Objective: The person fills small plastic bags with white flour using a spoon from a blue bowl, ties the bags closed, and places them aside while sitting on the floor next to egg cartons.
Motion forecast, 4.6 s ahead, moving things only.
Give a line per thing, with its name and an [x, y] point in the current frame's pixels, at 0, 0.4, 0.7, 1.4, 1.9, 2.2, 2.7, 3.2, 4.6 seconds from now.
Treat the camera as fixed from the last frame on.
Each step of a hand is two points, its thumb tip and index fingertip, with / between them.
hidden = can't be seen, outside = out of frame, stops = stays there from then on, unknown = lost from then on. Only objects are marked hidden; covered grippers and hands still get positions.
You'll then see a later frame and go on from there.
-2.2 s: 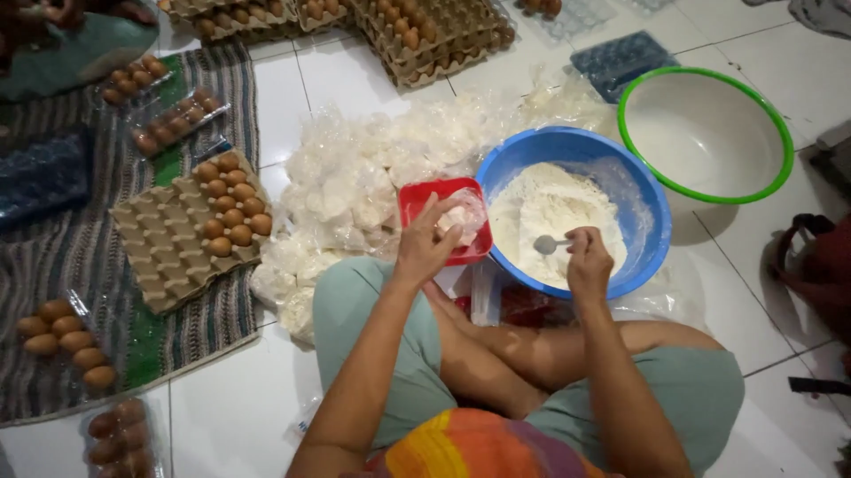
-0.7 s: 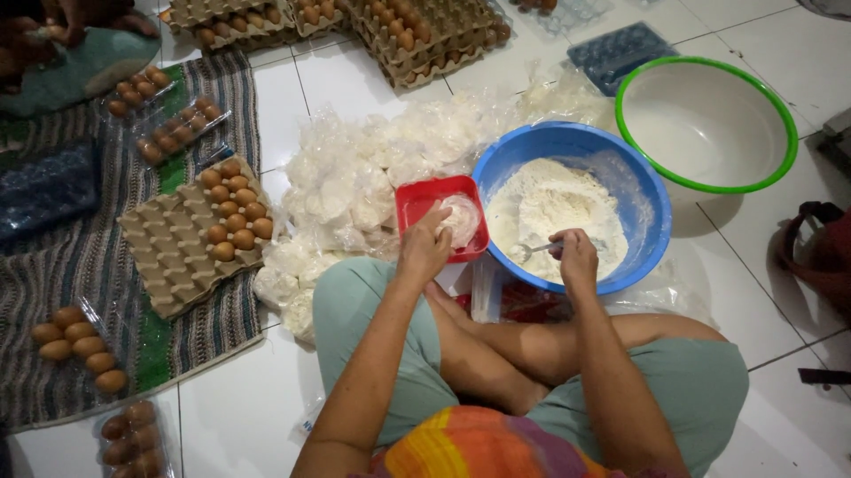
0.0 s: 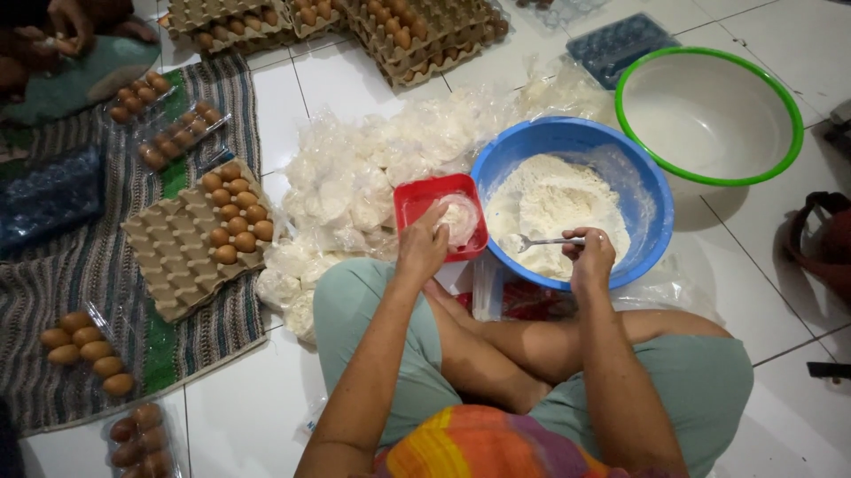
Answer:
metal spoon: [548, 242] [547, 243] [551, 226] [474, 212] [515, 191] [556, 240] hidden hidden hidden
small plastic bag of flour: [457, 219] [460, 220] [458, 219] [454, 221] [451, 215] [454, 214] [461, 209] [472, 195] [465, 208]
left hand: [448, 231]/[452, 205] [448, 233]/[457, 214] [450, 235]/[449, 203] [457, 217]/[454, 185] [445, 195]/[440, 173] [430, 182]/[426, 168] [404, 206]/[413, 192] [410, 204]/[423, 190] [451, 177]/[446, 180]
right hand: [591, 232]/[578, 232] [589, 233]/[580, 232] [615, 225]/[602, 226] [505, 208]/[488, 208] [579, 202]/[557, 200] [574, 237]/[565, 235] [563, 244]/[566, 239] [485, 166]/[501, 151] [497, 177]/[495, 169]

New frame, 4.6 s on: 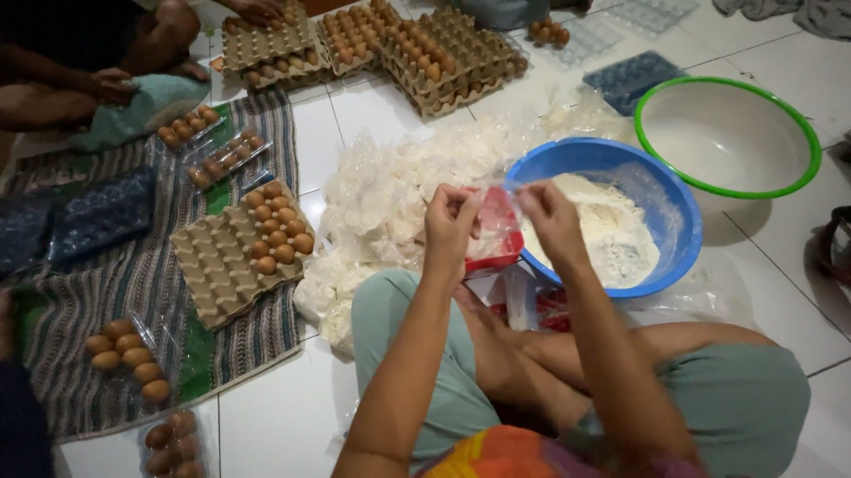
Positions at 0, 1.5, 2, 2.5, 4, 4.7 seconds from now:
small plastic bag of flour: [491, 226] [501, 230] [505, 238] [512, 228] [528, 300] [540, 279]
left hand: [478, 198]/[473, 201] [515, 234]/[517, 229] [505, 252]/[507, 255] [510, 236]/[502, 226] [518, 259]/[523, 255] [535, 263]/[534, 252]
right hand: [519, 198]/[516, 192] [491, 192]/[492, 206] [473, 248]/[481, 219] [550, 196]/[523, 202] [533, 270]/[533, 252] [543, 283]/[568, 253]

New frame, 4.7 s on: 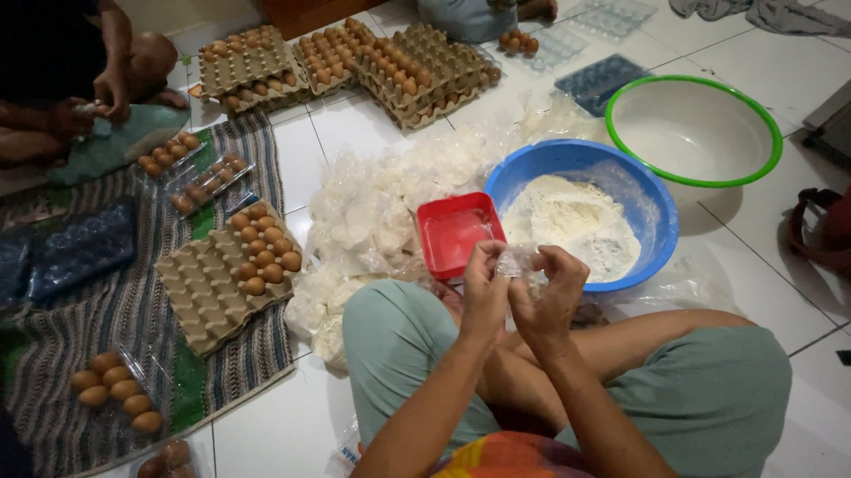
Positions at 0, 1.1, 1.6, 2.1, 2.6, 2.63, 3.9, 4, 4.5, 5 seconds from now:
small plastic bag of flour: [517, 272] [518, 279] [510, 280] [511, 287] [505, 292] [504, 290] [518, 291] [514, 294] [530, 294] [517, 290]
left hand: [511, 257]/[509, 247] [520, 274]/[520, 277] [508, 269]/[506, 263] [513, 276]/[513, 279] [502, 272]/[502, 280] [499, 271]/[500, 279] [526, 292]/[519, 297] [516, 282]/[515, 282] [525, 293]/[524, 302] [519, 298]/[531, 296]
right hand: [522, 277]/[542, 245] [528, 273]/[553, 237] [512, 278]/[526, 244] [519, 278]/[523, 254] [510, 280]/[506, 267] [511, 283]/[503, 268] [539, 260]/[533, 282] [526, 268]/[523, 280] [551, 256]/[540, 268] [523, 268]/[496, 276]

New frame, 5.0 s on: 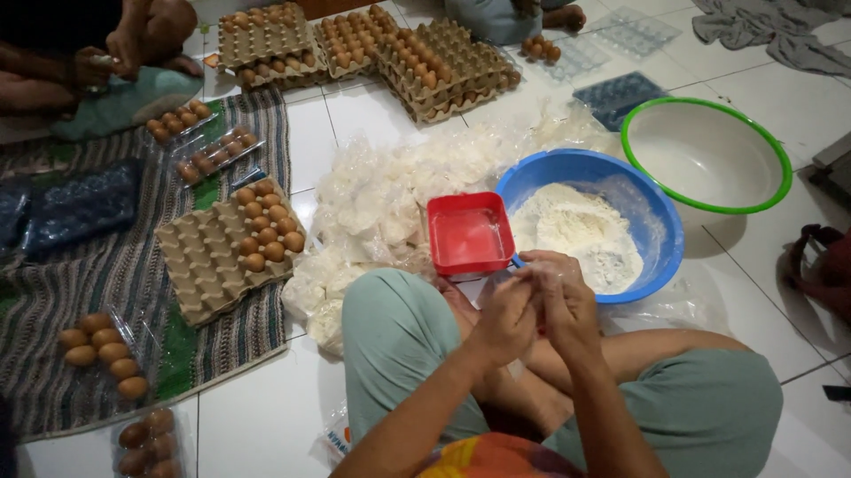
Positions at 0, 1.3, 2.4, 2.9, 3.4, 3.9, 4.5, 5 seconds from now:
small plastic bag of flour: [536, 292] [551, 282] [429, 164] [416, 172] hidden hidden hidden hidden
left hand: [535, 300]/[547, 300] [454, 250]/[467, 231] [360, 239]/[389, 227] [361, 238]/[392, 226] [366, 239]/[397, 226] [346, 229]/[379, 216] [348, 251]/[382, 237] [347, 275]/[385, 258]
right hand: [545, 271]/[515, 276] [568, 221]/[544, 244] [436, 123]/[440, 126] [416, 121]/[410, 127] [452, 158]/[451, 154] [557, 226]/[548, 225] [476, 325]/[494, 298] [474, 313]/[487, 305]

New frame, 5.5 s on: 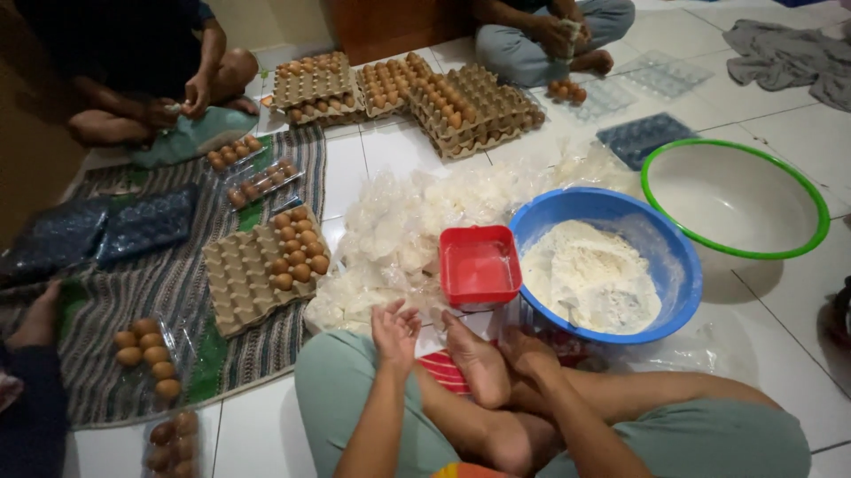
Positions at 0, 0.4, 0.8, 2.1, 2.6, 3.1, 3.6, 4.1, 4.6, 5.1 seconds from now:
left hand: [373, 306]/[400, 302] [401, 303]/[428, 302] [452, 313]/[459, 319] [491, 352]/[479, 357] [490, 352]/[490, 347] [486, 335]/[486, 339] [490, 341]/[493, 341] stops
right hand: [494, 339]/[503, 328] [499, 346]/[507, 346] [498, 347]/[508, 346] [497, 350]/[512, 368] [490, 329]/[499, 325] [493, 325]/[502, 318] [486, 329]/[483, 314] [499, 329]/[503, 305] [488, 322]/[495, 297] [508, 319]/[499, 322]

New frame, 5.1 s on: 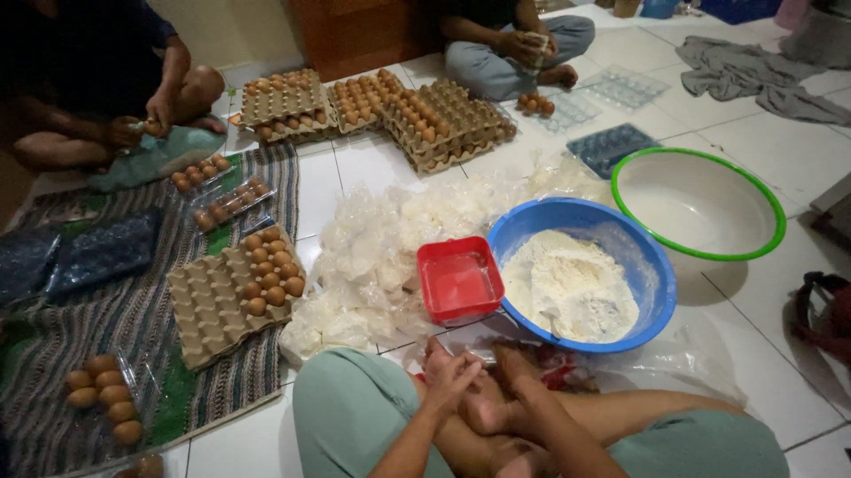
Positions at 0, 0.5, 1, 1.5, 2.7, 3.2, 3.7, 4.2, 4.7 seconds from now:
stack of empty clear plastic bags: [476, 355] [480, 350] [459, 376] [467, 378] [463, 384] [442, 374] [421, 355] [412, 351] [412, 351]
single empty clear plastic bag: hidden hidden hidden hidden [491, 365] [494, 350] [503, 351] [496, 339] [465, 363]
left hand: [479, 364]/[483, 366] [478, 357]/[476, 353] [467, 348]/[457, 338] [484, 361]/[464, 346] [485, 363]/[466, 352] [447, 337]/[431, 346] [430, 332]/[402, 333] [459, 348]/[461, 339] [473, 334]/[471, 342]
right hand: [496, 342]/[486, 345] [486, 362]/[492, 352] [466, 372]/[466, 355] [483, 355]/[487, 364] [493, 351]/[497, 349] [536, 332]/[534, 342] [535, 330]/[537, 343] [537, 321]/[535, 341] [493, 354]/[493, 362]

